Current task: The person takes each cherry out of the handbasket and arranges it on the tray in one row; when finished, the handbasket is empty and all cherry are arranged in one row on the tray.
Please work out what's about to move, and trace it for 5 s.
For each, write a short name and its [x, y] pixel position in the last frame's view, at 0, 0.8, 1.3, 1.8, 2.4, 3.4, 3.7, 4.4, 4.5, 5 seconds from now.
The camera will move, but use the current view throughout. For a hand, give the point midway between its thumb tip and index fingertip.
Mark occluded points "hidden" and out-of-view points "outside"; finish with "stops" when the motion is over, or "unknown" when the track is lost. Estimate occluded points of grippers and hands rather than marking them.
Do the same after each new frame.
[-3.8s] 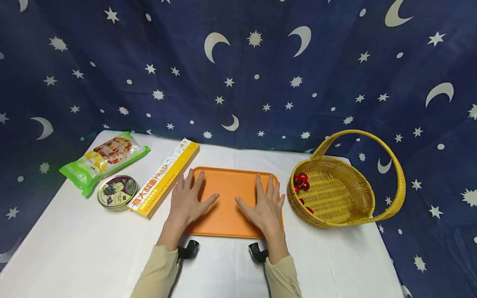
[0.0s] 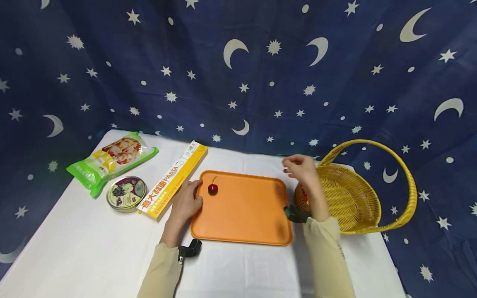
red cherry: hidden hidden [259, 173] [223, 188] stops
red cherry: [305, 188] [305, 188] [305, 188] [305, 188] [305, 188] [305, 188] [305, 188] [311, 176] [297, 172] [234, 190]

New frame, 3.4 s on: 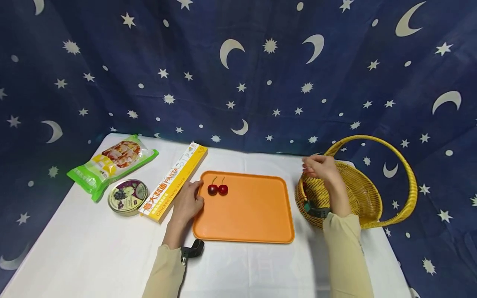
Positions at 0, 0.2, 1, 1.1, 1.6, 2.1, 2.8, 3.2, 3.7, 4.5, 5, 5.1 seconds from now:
red cherry: [304, 186] [304, 186] [311, 174] [297, 170] [234, 190] stops
red cherry: [307, 196] [307, 196] [307, 196] [307, 196] [307, 196] [307, 196] [307, 196] [310, 198] [314, 182] [262, 180] [247, 189] [245, 190]
right hand: [304, 163] [310, 178] [310, 174] [299, 171] [237, 190] [236, 188] [314, 181] [307, 197] [315, 180] [263, 180] [248, 190] [246, 190]

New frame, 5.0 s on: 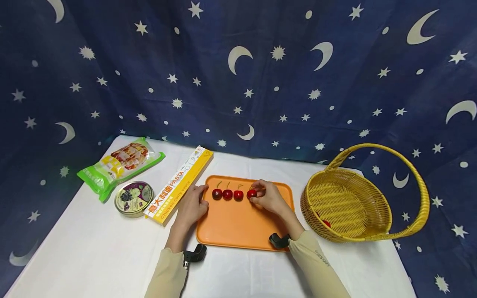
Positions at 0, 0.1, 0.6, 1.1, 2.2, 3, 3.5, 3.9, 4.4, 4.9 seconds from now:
red cherry: hidden hidden hidden hidden [324, 199] [265, 193] [258, 195] stops
right hand: [253, 195] [251, 195] [250, 196] [315, 187] [325, 201] [267, 191] [260, 195] [265, 194] [286, 184] [331, 205]

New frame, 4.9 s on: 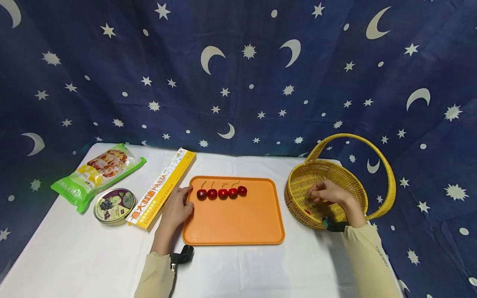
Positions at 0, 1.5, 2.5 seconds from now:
red cherry: [308, 212] [302, 188] [254, 191]
right hand: [312, 195] [304, 188] [256, 193]

